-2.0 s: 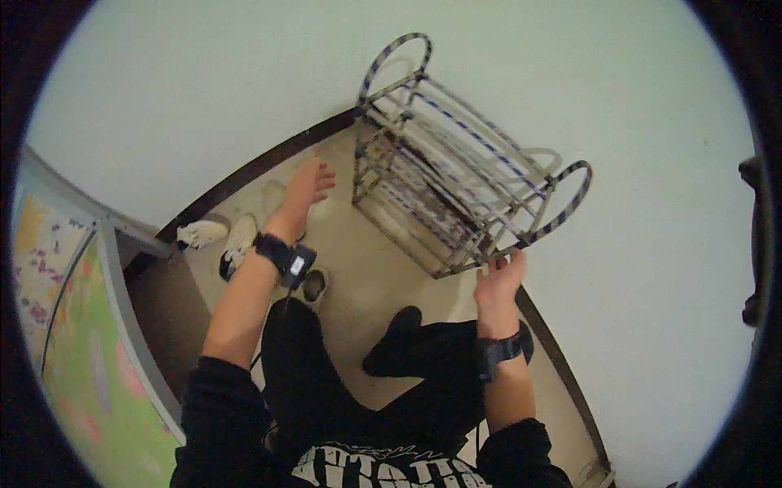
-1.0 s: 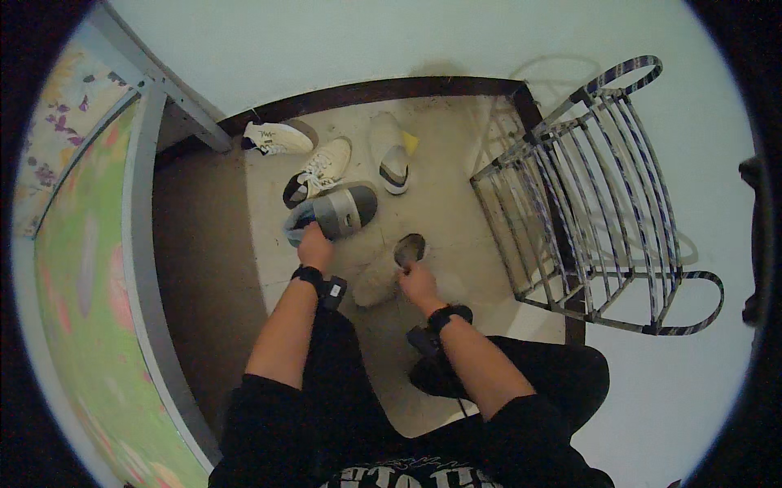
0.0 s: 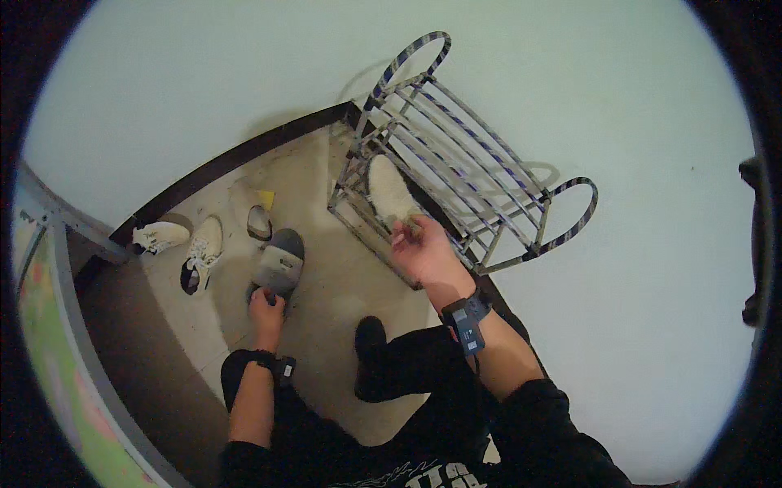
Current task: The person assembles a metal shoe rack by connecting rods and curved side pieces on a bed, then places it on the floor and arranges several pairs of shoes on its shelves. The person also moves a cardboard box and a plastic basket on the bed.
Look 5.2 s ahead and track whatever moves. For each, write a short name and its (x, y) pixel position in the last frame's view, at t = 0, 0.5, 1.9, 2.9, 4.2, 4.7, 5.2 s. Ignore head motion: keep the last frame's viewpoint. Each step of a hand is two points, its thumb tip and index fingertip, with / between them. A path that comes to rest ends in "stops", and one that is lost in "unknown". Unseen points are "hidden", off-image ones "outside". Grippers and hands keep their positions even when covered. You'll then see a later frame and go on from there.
beige slip-on shoe: (393, 198) (433, 176) (424, 183) (424, 183) (424, 183) (418, 176) (455, 199)
beige slip-on shoe: (253, 211) (253, 211) (252, 212) (250, 216) (383, 152) (381, 150) (411, 170)
gray slipper: (277, 268) (281, 283) (284, 303) stops
left hand: (278, 297)/(267, 293) (282, 307)/(273, 302) (232, 297)/(235, 298) (227, 299)/(224, 297) (340, 217)/(333, 178) (365, 190)/(340, 166) (380, 204)/(361, 174)
right hand: (414, 216)/(408, 221) (411, 191)/(418, 178) (261, 248)/(266, 253) (257, 245)/(255, 254) (361, 184)/(343, 191) (418, 195)/(430, 198) (442, 225)/(450, 229)

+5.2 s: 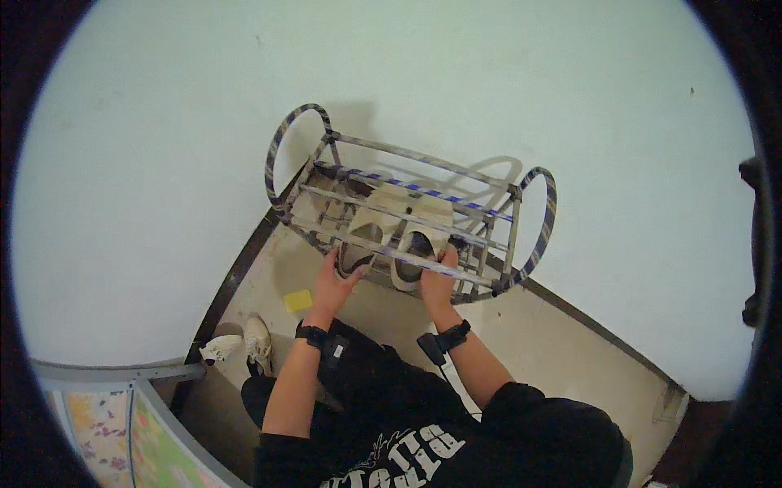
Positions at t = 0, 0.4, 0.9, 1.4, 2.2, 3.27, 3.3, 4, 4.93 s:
metal shoe rack: (406, 220) (406, 220) (400, 224) (395, 203) (340, 204) stops
beige slip-on shoe: (370, 229) (373, 228) (379, 220) (372, 206) (228, 251) stops
cream lace-up sneaker: (221, 349) (221, 349) (221, 349) (221, 349) (221, 349) (227, 342) (227, 340) (232, 345) (123, 352)
cream lace-up sneaker: (258, 345) (258, 345) (258, 345) (258, 345) (258, 345) (258, 345) (258, 345) (263, 347) (167, 350)
left hand: (362, 269)/(336, 246) (351, 272)/(335, 264) (374, 265)/(348, 253) (365, 247)/(346, 235) (287, 382)/(282, 383) (227, 358)/(228, 361) (225, 358)/(228, 360) (249, 368)/(246, 370) (131, 380)/(128, 377)
right hand: (429, 257)/(439, 258) (426, 316)/(425, 326) (452, 307)/(443, 298) (427, 308)/(427, 293) (317, 338)/(319, 344) (301, 381)/(283, 371) (301, 381)/(283, 372) (291, 377)/(284, 363) (182, 406)/(183, 376)

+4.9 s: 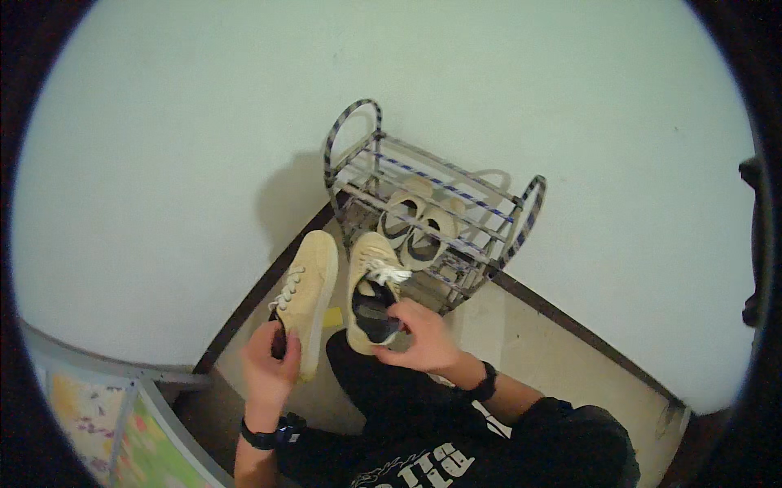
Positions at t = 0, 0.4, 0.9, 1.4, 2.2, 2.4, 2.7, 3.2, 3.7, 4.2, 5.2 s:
gray slipper: hidden hidden hidden hidden (366, 364) (355, 359) (340, 350) (374, 331) (441, 252) (433, 255) hidden
cream lace-up sneaker: (303, 299) (373, 212) (380, 158) (369, 200) stops
cream lace-up sneaker: (374, 293) (415, 277) (425, 175) (415, 203) stops
left hand: (293, 335)/(284, 333) (362, 251)/(351, 250) (376, 189)/(369, 187) (282, 309)/(280, 308) (375, 381)/(372, 372) (359, 378)/(351, 372) (331, 369)/(329, 357) (369, 358)/(369, 346) (392, 341)/(389, 332) (379, 348)/(376, 343) outside
right hand: (376, 351)/(389, 317) (408, 328)/(423, 293) (405, 225)/(420, 196) (375, 315)/(377, 290) (339, 358)/(339, 359) (360, 309)/(354, 321) (369, 321)/(358, 310) (389, 353)/(375, 337) (442, 273)/(456, 252) (434, 286)/(435, 273) outside/(347, 458)

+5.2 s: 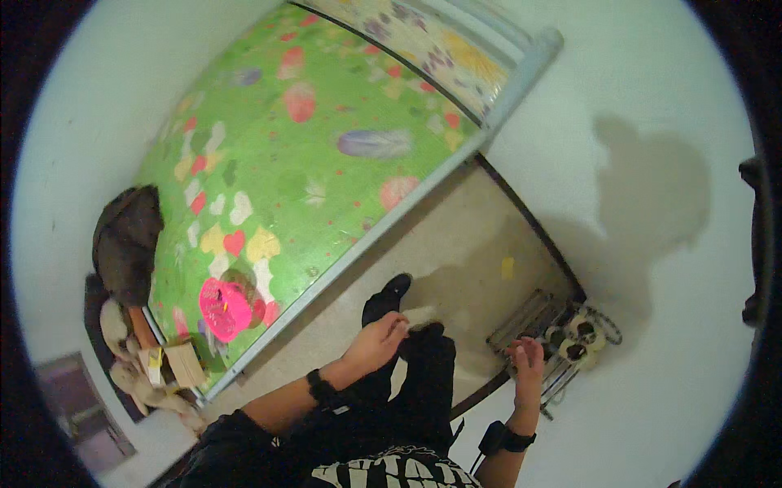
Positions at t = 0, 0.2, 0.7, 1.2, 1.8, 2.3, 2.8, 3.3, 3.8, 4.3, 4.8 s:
left hand: (405, 325)/(404, 322) (313, 366)/(324, 360) (254, 484)/(260, 475) outside outside outside unknown
right hand: (521, 346)/(521, 340) (508, 342)/(509, 330) (355, 386)/(363, 364) (256, 431)/(259, 420) (196, 412)/(197, 403) (168, 417)/(167, 408) (157, 430)/(155, 420) (168, 427)/(168, 417) (176, 427)/(180, 418) (166, 398)/(181, 393) (169, 373)/(174, 371)

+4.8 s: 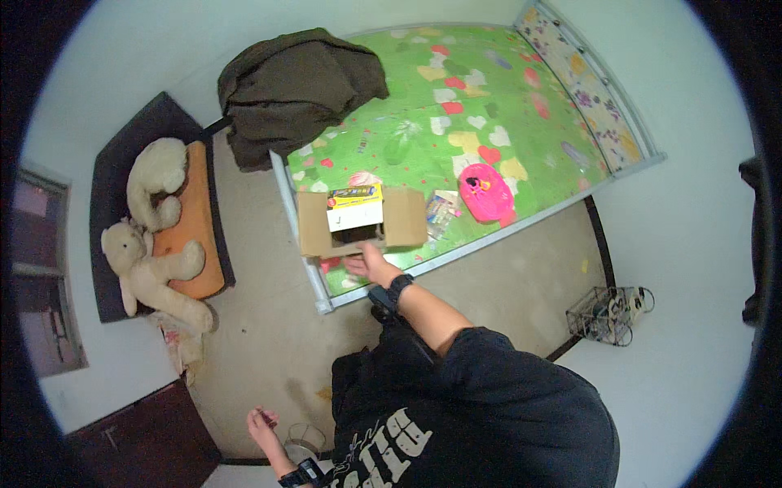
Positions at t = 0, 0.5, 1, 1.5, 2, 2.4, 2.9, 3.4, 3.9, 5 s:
open cardboard box: (359, 220) (342, 253) (355, 287) (355, 276) (351, 277) (364, 273) stops
pink plastic basket: (485, 193) (485, 193) (485, 193) (485, 193) (485, 193) (485, 193) (485, 193) (486, 191) (473, 176) (474, 168)
left hand: (252, 409)/(260, 407) (311, 316)/(292, 304) (292, 295)/(297, 294) (296, 294)/(296, 292) (316, 286)/(309, 280) (401, 261)/(401, 259) (434, 248)/(434, 254) (423, 248)/(428, 251) (418, 239)/(421, 240) (393, 228)/(401, 228)
right hand: (359, 243)/(352, 248) (369, 272)/(369, 266) (404, 274)/(406, 280) (395, 256)/(401, 259) (424, 256)/(421, 258) (489, 264)/(482, 267) (505, 240)/(500, 244) (498, 222)/(497, 228) (502, 181)/(503, 182) (449, 209)/(450, 205)

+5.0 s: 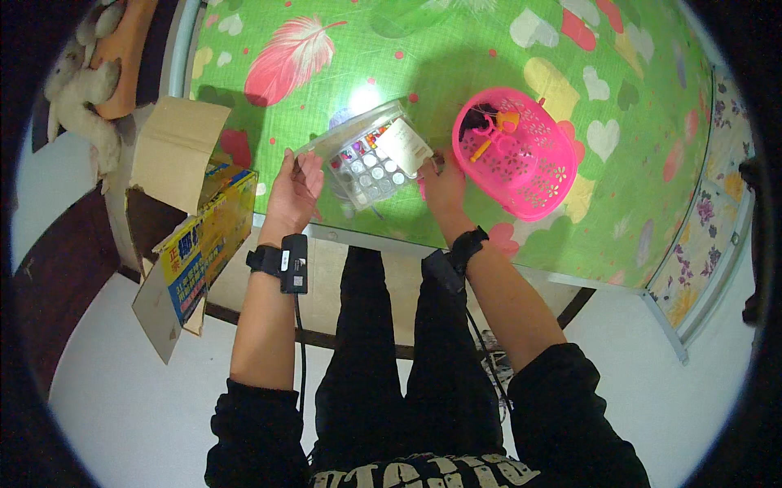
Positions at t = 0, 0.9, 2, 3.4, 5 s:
small white paper card: (404, 146) (398, 167) (401, 169) (403, 171) (513, 157)
left hand: (287, 152)/(301, 157) (288, 152)/(307, 164) (291, 155)/(310, 168) stops
right hand: (424, 165)/(433, 157) (424, 186)/(430, 167) (426, 185)/(432, 166) (431, 186)/(435, 167) (516, 160)/(536, 147)

